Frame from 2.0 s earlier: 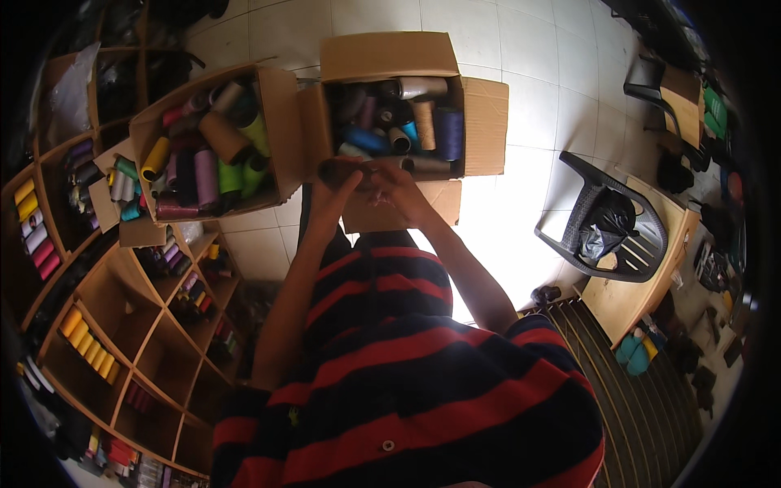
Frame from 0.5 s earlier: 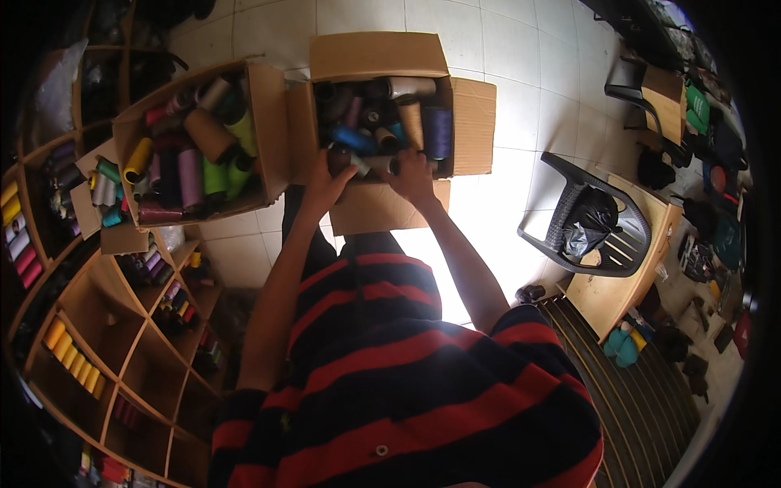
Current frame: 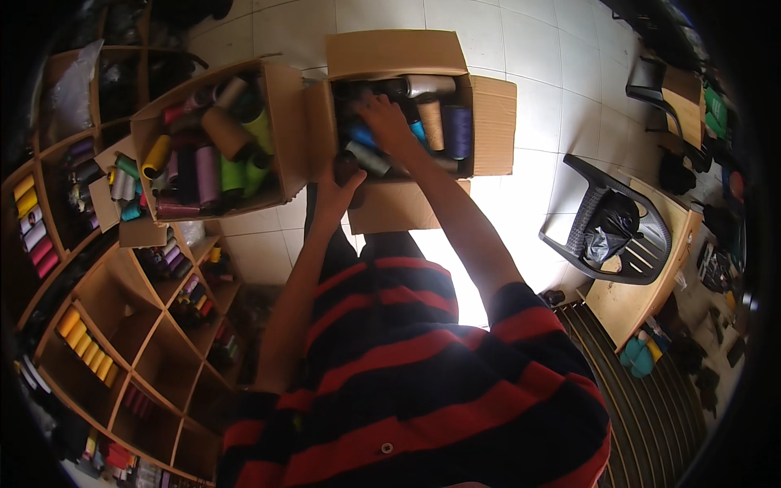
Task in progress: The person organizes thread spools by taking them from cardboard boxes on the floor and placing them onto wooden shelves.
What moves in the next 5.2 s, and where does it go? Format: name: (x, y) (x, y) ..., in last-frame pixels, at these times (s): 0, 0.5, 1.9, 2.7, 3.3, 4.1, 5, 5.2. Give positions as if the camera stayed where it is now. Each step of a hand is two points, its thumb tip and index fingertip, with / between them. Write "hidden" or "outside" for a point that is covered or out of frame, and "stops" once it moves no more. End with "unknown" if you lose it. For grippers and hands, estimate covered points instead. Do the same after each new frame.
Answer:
black thread spool: (345, 167) (353, 152) (320, 151) (366, 200) (450, 168) (436, 176) (385, 185) (391, 182)
left hand: (363, 173)/(350, 161) (372, 159)/(354, 136) (364, 117)/(372, 109) (416, 137)/(428, 112) (357, 108)/(367, 88) (408, 116)/(405, 100) (411, 144)/(428, 132) (403, 139)/(420, 123)
right hand: (373, 120)/(362, 111) (421, 104)/(430, 93) (329, 232)/(323, 213) (384, 222)/(387, 171) (436, 163)/(452, 153) (420, 182)/(433, 163) (369, 195)/(386, 170) (375, 204)/(392, 176)

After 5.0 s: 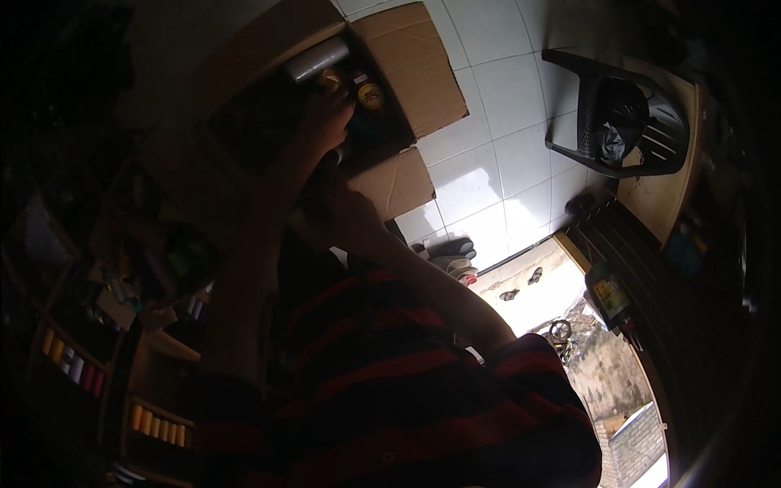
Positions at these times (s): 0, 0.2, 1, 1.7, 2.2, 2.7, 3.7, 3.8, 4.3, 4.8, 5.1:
black thread spool: (317, 198) (322, 190) hidden hidden hidden (249, 194) hidden hidden (262, 182) (267, 187) hidden
turquoise thread spool: hidden (346, 122) (312, 127) (270, 135) stops
dark red thread spool: hidden hidden hidden hidden hidden hidden (311, 148) (293, 154) (317, 138) stops
dark red thread spool: hidden hidden hidden hidden hidden hidden (279, 201) (275, 200) (259, 210) stops
beige thread spool: hidden hidden hidden hidden hidden hidden (339, 114) (339, 114) (339, 114) (376, 120) (394, 131)
left hand: (341, 126)/(353, 103) (328, 125)/(338, 99) (315, 148)/(313, 127) (276, 159)/(282, 153) (273, 172)/(281, 165) (253, 195)/(259, 186) (277, 184)/(272, 171) (270, 183)/(258, 171) (277, 180)/(254, 170) (283, 182)/(251, 169) (278, 175)/(274, 148)
right hand: (303, 219)/(315, 178) (314, 224)/(322, 183) (339, 190)/(332, 172) (337, 127)/(333, 105) (333, 131)/(322, 103) (335, 123)/(326, 108) (346, 185)/(334, 148) (325, 193)/(310, 159) (371, 157)/(348, 132) (397, 125)/(402, 101) (416, 140)/(418, 118)

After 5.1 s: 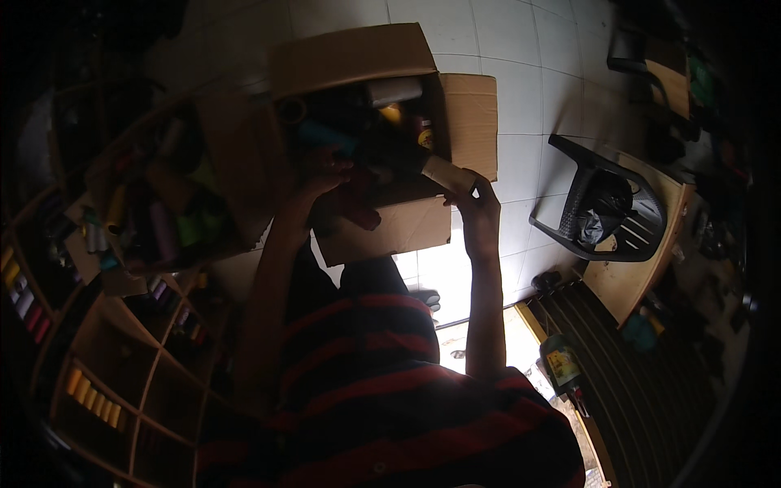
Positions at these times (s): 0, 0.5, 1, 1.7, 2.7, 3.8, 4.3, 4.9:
black thread spool: hidden hidden hidden hidden hidden (291, 180) (305, 163) (309, 184)
beige thread spool: (450, 177) (376, 211) (376, 179) (376, 172) (389, 168) stops
grey-green thread spool: hidden hidden hidden hidden (315, 166) (324, 151) stops
left hand: (338, 179)/(334, 153) (316, 186)/(318, 161) (284, 174)/(282, 155) (332, 176)/(327, 140) (287, 146)/(273, 119) (283, 170)/(286, 146) (293, 132)/(307, 118) (299, 153)/(306, 138)
right hand: (457, 189)/(460, 171) (355, 224)/(361, 185) (364, 197)/(374, 164) (393, 166)/(394, 151) (401, 161)/(386, 137) (417, 156)/(421, 137) (400, 127)/(410, 110) (398, 120)/(418, 103)

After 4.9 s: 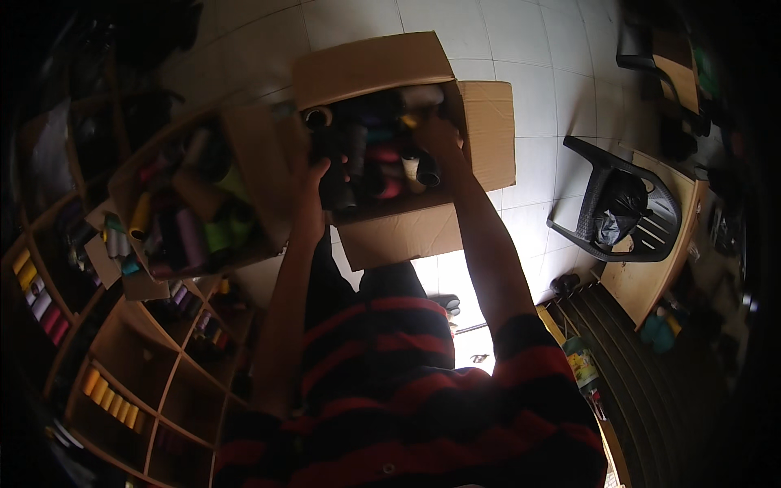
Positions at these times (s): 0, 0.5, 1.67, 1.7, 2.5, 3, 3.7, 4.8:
black thread spool: (334, 190) (330, 212) (227, 400) (219, 413) (251, 468) (242, 471) (239, 466) (232, 476)
black thread spool: hidden hidden (235, 357) (223, 374) (238, 457) (233, 462) (227, 455) (179, 442)
black thread spool: hidden hidden (282, 393) (262, 403) (210, 455) (190, 452) (187, 445) (191, 451)
left hand: (325, 160)/(330, 145) (329, 193)/(332, 175) (258, 349)/(227, 324) (247, 359)/(216, 337) (241, 453)/(236, 443) (235, 458)/(234, 451) (230, 450)/(228, 442) (222, 463)/(220, 460)
right hand: (418, 126)/(436, 109) (420, 123)/(444, 108) (220, 340)/(190, 298) (203, 353)/(174, 308) (200, 450)/(193, 442) (192, 451)/(185, 454) (187, 437)/(180, 436) (184, 434)/(174, 434)

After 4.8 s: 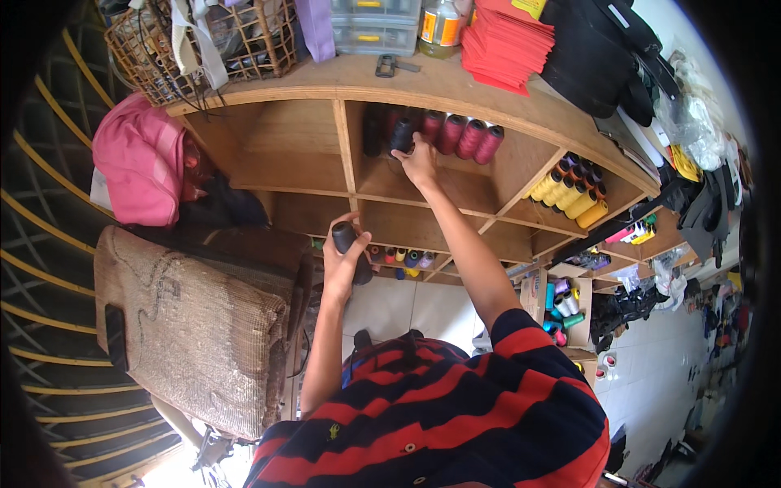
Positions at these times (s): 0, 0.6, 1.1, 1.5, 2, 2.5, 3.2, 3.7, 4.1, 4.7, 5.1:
black thread spool: (351, 251) (348, 252) (380, 221) (418, 143) (410, 137) (413, 136) hidden hidden hidden hidden hidden
left hand: (369, 234)/(356, 215) (365, 236)/(355, 219) (390, 211)/(374, 196) (370, 213)/(370, 204) (362, 228)/(367, 220) (385, 257)/(389, 251) (508, 407)/(510, 401) (513, 471)/(512, 469) (521, 477)/(520, 477) (510, 471)/(516, 471) (519, 470)/(523, 476)
right hand: (393, 152)/(410, 139) (395, 153)/(408, 142) (383, 247)/(388, 232) (408, 161)/(422, 151) (405, 155)/(418, 144) (454, 234)/(458, 226) (496, 457)/(500, 454) outside outside (522, 486)/(532, 478) outside/(518, 486)

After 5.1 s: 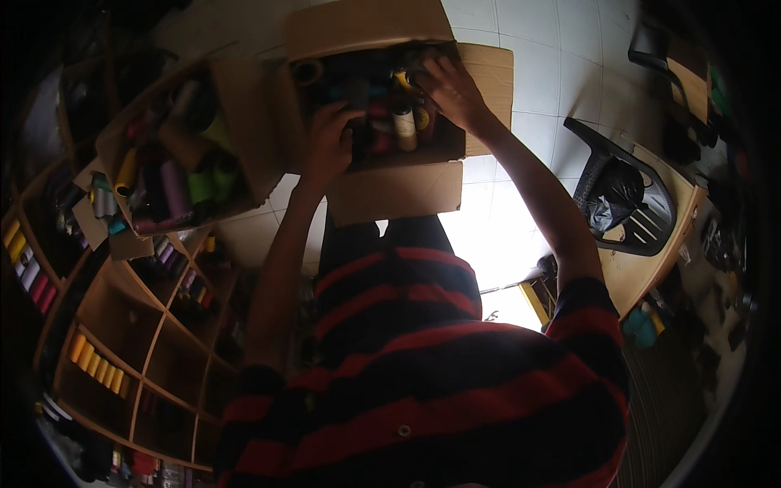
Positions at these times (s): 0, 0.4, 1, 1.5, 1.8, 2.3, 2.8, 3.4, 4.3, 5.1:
turquoise thread spool: hidden (343, 95) (357, 92) (370, 89) (383, 84) (402, 117) (389, 97) stops
silver-white thread spool: (412, 59) (418, 65) (427, 73) (426, 70) stops
brown cardboard thread cone: (307, 72) (307, 72) (307, 72) (307, 72) (307, 72) (307, 72) (307, 72) (307, 72) (320, 83) (319, 89)
left hand: (343, 132)/(361, 113) (392, 134)/(406, 121) (328, 120)/(339, 103) (393, 119)/(390, 103) (413, 123)/(410, 104) (427, 189)/(425, 178) (376, 81)/(379, 71) (367, 79)/(354, 69) (348, 123)/(344, 99) (355, 128)/(349, 98)
right hand: (430, 95)/(416, 75) (407, 91)/(398, 76) (365, 109)/(347, 98) (420, 93)/(419, 69) (411, 71)/(422, 44) (453, 127)/(481, 111) (460, 134)/(474, 140) (435, 125)/(445, 127) (366, 90)/(365, 76) (375, 86)/(379, 66)

